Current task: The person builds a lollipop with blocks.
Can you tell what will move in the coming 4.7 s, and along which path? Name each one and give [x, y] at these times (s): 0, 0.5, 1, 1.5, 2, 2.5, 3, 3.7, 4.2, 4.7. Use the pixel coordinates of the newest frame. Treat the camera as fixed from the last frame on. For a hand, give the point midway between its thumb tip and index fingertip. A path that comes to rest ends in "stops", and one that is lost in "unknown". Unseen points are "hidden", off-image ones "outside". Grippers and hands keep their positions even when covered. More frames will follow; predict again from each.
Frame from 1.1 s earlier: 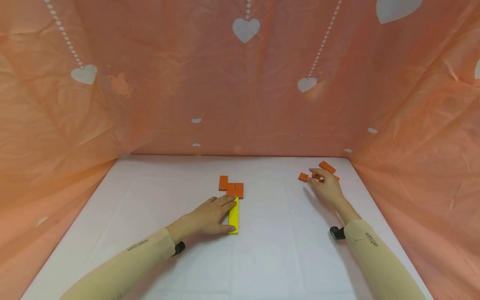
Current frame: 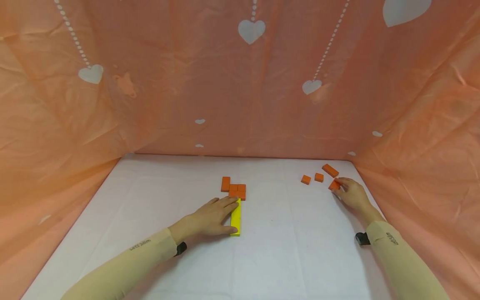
orange rectangular block: [335, 185] [331, 183] [310, 178] [283, 176] [261, 181] [251, 186] stops
right hand: [332, 185] [327, 183] [307, 177] [280, 177] [257, 181] [247, 187] [246, 188] [245, 188] [245, 188] [260, 173]

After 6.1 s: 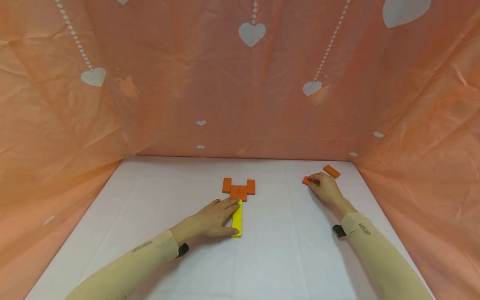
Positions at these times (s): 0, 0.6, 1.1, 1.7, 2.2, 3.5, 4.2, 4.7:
small orange square block: [307, 181] [301, 178] [280, 170] [253, 172] [239, 177] [235, 181] stops
right hand: [307, 182] [300, 178] [279, 171] [252, 172] [237, 178] [235, 179] [234, 181] [237, 177]

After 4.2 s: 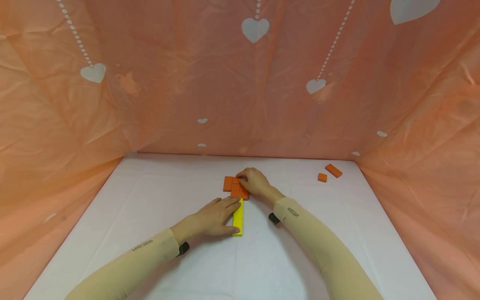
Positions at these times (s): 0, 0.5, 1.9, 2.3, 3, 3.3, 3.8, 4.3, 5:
small orange square block: [323, 178] [323, 178] [322, 177] [322, 178] [313, 173] [301, 169] [277, 168] [256, 172] [244, 178]
right hand: [235, 179] [238, 176] [322, 177] [321, 177] [311, 172] [300, 169] [275, 167] [253, 173] [241, 179]

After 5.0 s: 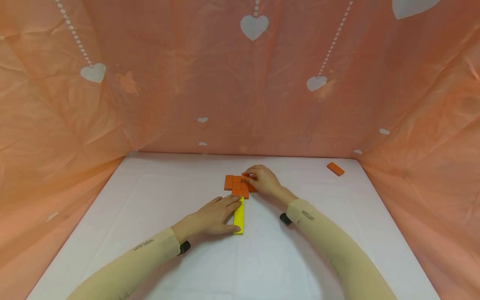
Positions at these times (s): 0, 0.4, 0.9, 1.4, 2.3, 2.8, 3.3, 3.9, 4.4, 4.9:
right hand: [241, 177] [241, 178] [241, 179] [241, 180] [236, 181] [228, 184] [228, 184] [253, 169] [306, 165] [333, 167]

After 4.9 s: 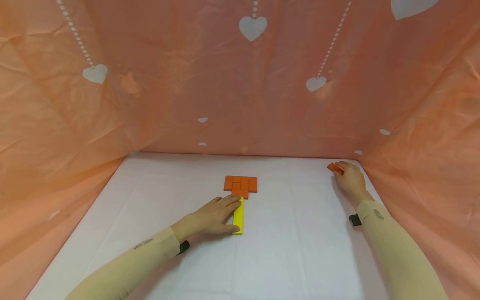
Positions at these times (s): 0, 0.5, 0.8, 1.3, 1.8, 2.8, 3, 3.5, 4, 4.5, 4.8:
orange rectangular block: [335, 168] [335, 169] [335, 169] [327, 169] [293, 163] [245, 166] [242, 168] [242, 171] stops
right hand: [333, 168] [335, 171] [335, 171] [327, 170] [293, 165] [246, 167] [242, 169] stops

